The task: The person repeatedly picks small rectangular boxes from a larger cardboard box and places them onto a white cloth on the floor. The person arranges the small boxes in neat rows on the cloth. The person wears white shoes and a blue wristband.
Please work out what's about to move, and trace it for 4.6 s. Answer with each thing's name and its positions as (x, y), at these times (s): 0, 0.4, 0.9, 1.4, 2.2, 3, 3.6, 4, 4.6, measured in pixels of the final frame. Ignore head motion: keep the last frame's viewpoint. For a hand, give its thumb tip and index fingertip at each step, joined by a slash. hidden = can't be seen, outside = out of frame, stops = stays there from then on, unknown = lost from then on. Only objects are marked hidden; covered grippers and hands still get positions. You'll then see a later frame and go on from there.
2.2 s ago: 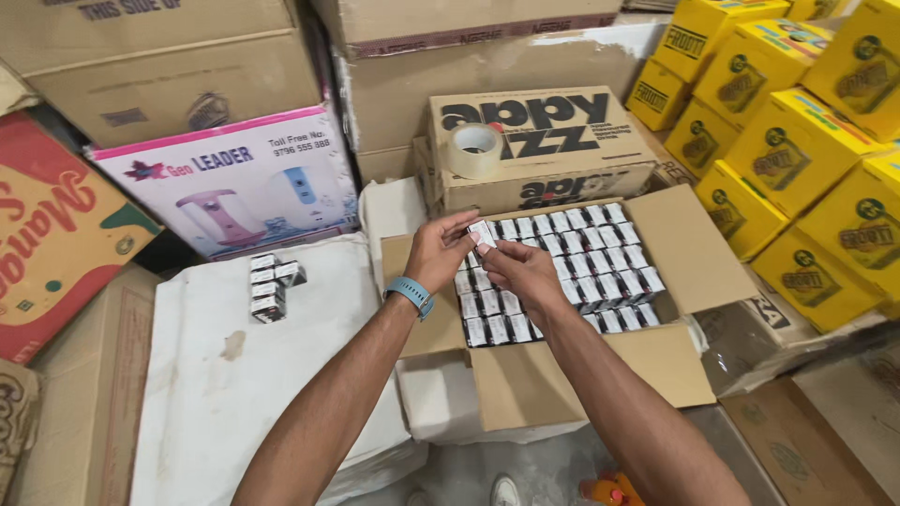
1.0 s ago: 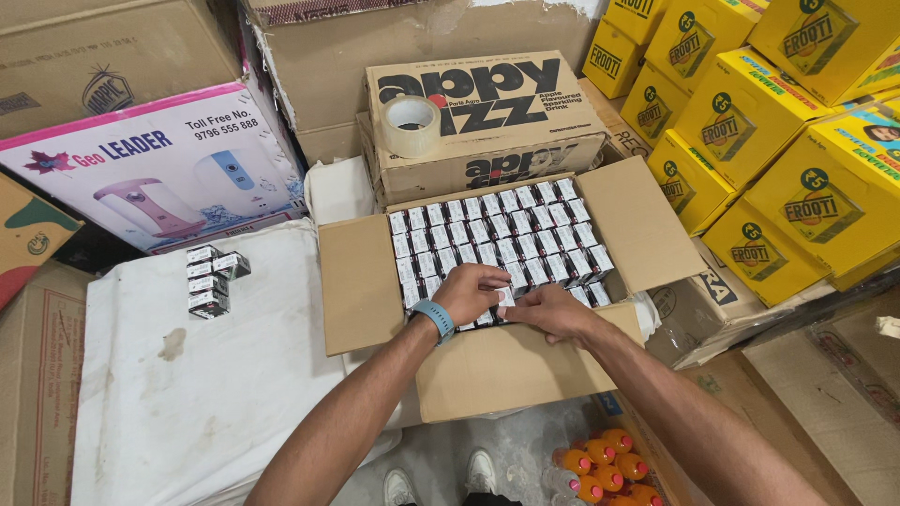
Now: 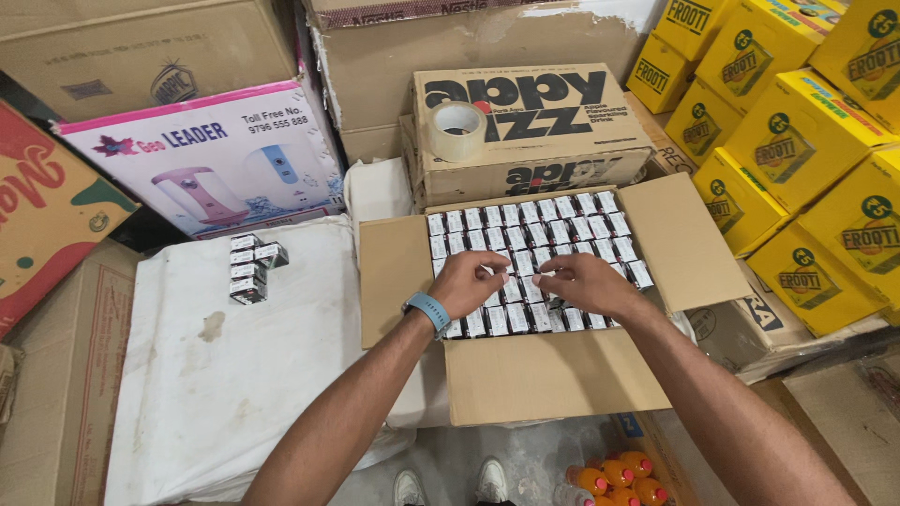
small black-and-white drink carton: (246, 290) (246, 290) (246, 290) (245, 291) (263, 304) (331, 242) (521, 257) (572, 292) (556, 305)
left hand: (502, 279)/(510, 264) (352, 261)/(356, 209) (207, 296)/(200, 250) (213, 305)/(207, 276) (241, 313)/(234, 290) (320, 259)/(309, 223) (524, 280)/(519, 241) (582, 316)/(574, 273) (565, 321)/(558, 293)
right hand: (536, 281)/(541, 273) (417, 247)/(420, 203) (267, 263)/(273, 222) (225, 288)/(243, 261) (237, 317)/(247, 296) (312, 271)/(318, 233) (525, 282)/(536, 255) (583, 321)/(589, 270) (568, 328)/(570, 286)

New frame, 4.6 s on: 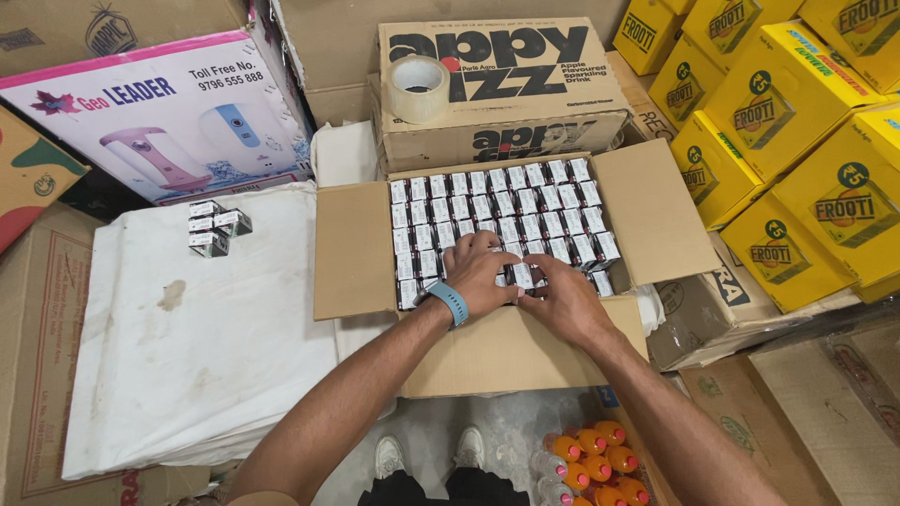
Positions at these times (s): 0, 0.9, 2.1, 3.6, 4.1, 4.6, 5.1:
small black-and-white drink carton: (205, 243) (205, 243) (205, 243) (201, 239) (264, 193) (443, 195) (546, 254)
left hand: (521, 292)/(518, 264) (521, 292)/(521, 279) (187, 258)/(182, 228) (192, 243)/(179, 231) (227, 200)/(232, 170) (416, 205)/(424, 174) (535, 264)/(538, 234)
right hand: (519, 300)/(525, 257) (539, 296)/(520, 272) (202, 250)/(194, 213) (198, 247)/(199, 225) (257, 207)/(262, 171) (446, 213)/(454, 173) (564, 255)/(556, 234)

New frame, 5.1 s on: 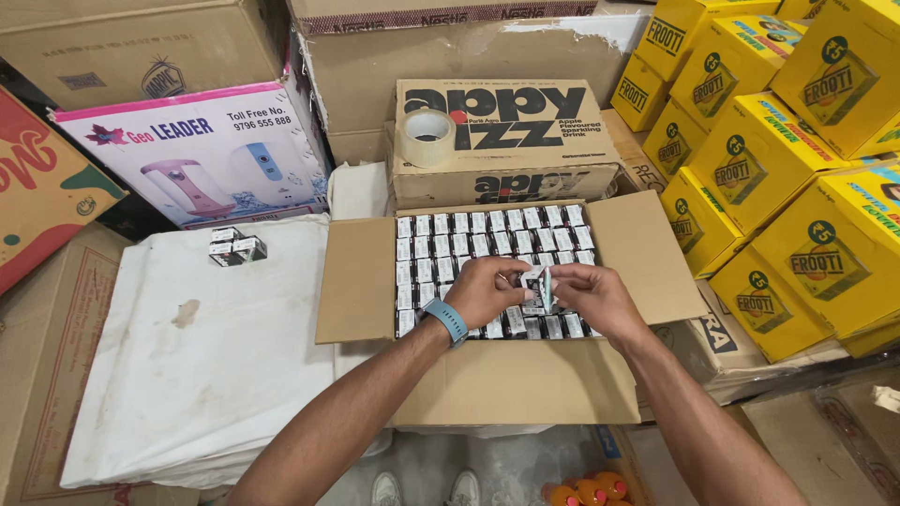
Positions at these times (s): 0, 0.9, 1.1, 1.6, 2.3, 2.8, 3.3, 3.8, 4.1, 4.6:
small black-and-white drink carton: (537, 287) (535, 311) (536, 312) (533, 318) stops
small black-and-white drink carton: (249, 249) (249, 249) (249, 249) (249, 249) (249, 249) (249, 249) (249, 249) (252, 251) (243, 230) (293, 193)
left hand: (525, 295)/(529, 267) (530, 326)/(534, 306) (531, 327)/(534, 305) (523, 324)/(522, 324) (396, 270)/(400, 232) (229, 256)/(227, 220) (208, 256)/(211, 235) (219, 249)/(227, 235) (217, 227)/(218, 209) (264, 196)/(259, 175)
right hand: (552, 288)/(546, 269) (545, 319)/(542, 294) (543, 327)/(542, 298) (538, 328)/(541, 296) (443, 255)/(446, 223) (266, 235)/(275, 208) (235, 239)/(243, 219) (248, 251)/(243, 232) (238, 230)/(229, 205) (287, 200)/(278, 165)

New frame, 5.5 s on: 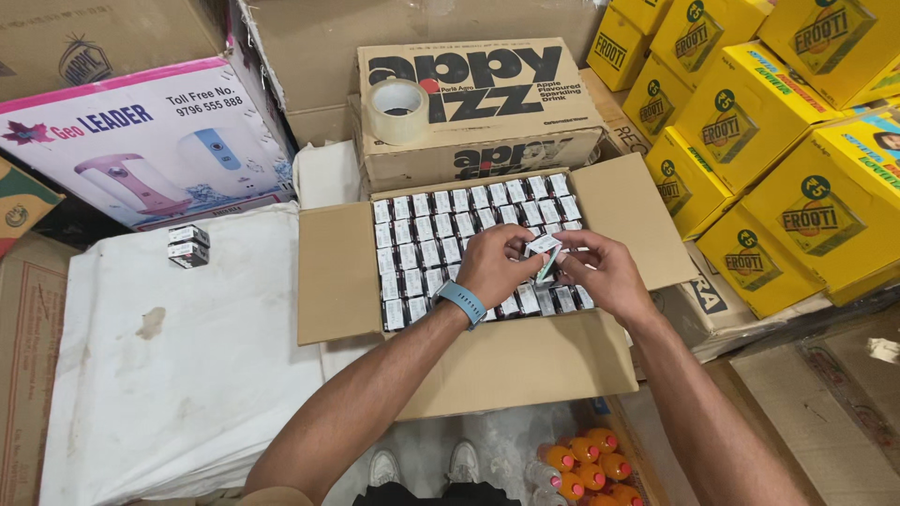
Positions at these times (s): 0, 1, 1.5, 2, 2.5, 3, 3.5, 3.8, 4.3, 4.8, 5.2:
small black-and-white drink carton: (543, 254) (554, 282) (549, 292) stops
small black-and-white drink carton: (184, 253) (184, 253) (184, 253) (184, 253) (184, 253) (184, 253) (184, 253) (184, 253) (201, 279) (174, 252) (217, 203)
left hand: (545, 257)/(532, 238) (556, 301)/(556, 279) (552, 308)/(542, 298) (528, 289)/(530, 267) (369, 259)/(359, 225) (194, 292)/(179, 264) (156, 288)/(142, 270) (162, 271)/(144, 253) (188, 294)/(180, 266) (152, 259)/(151, 234) (216, 217)/(205, 177)
right hand: (557, 257)/(556, 233) (571, 292)/(563, 253) (569, 301)/(555, 248) (569, 290)/(558, 261) (441, 255)/(434, 213) (223, 277)/(215, 237) (168, 281)/(179, 250) (169, 262)/(182, 236) (206, 284)/(205, 259) (147, 250)/(176, 247) (186, 187)/(214, 208)

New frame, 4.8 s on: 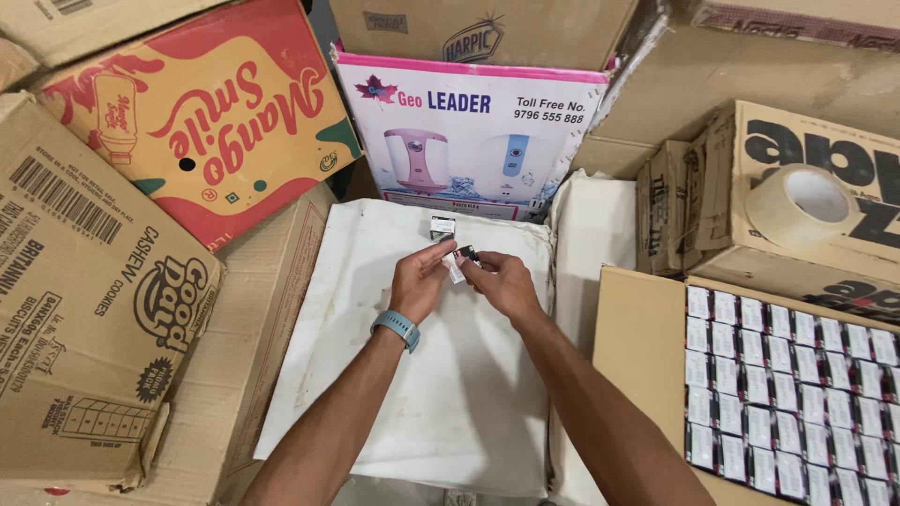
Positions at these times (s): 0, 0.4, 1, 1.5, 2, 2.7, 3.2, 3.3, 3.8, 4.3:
small black-and-white drink carton: (460, 261) (570, 255) (896, 404) outside outside outside outside stops
left hand: (449, 268)/(455, 241) (584, 280)/(583, 228) outside outside outside outside outside (864, 471)/(853, 382) (578, 346)/(568, 274) (428, 264)/(426, 224)
right hand: (460, 263)/(470, 261) (594, 251)/(578, 265) outside outside outside outside outside outside (654, 357)/(657, 290) (463, 255)/(472, 223)

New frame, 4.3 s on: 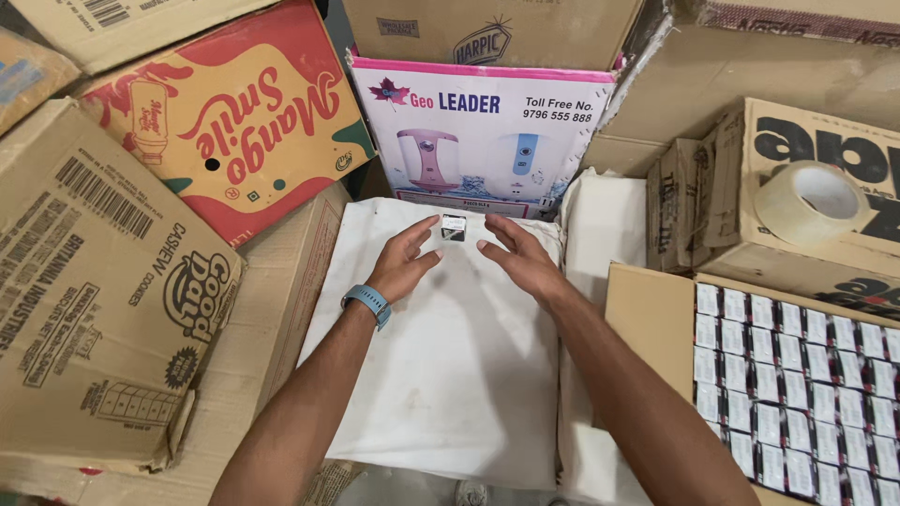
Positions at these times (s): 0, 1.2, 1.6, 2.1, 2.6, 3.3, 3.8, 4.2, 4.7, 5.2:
small black-and-white drink carton: (453, 228) (474, 207) (568, 217) (844, 346) outside outside outside outside outside outside
left hand: (441, 255)/(440, 216) (463, 220)/(465, 191) (548, 229)/(551, 194) (814, 362)/(816, 315) outside outside outside outside outside outside/(834, 499)
right hand: (475, 245)/(485, 215) (480, 220)/(483, 194) (583, 238)/(580, 200) (865, 378)/(856, 319) outside outside outside outside outside outside

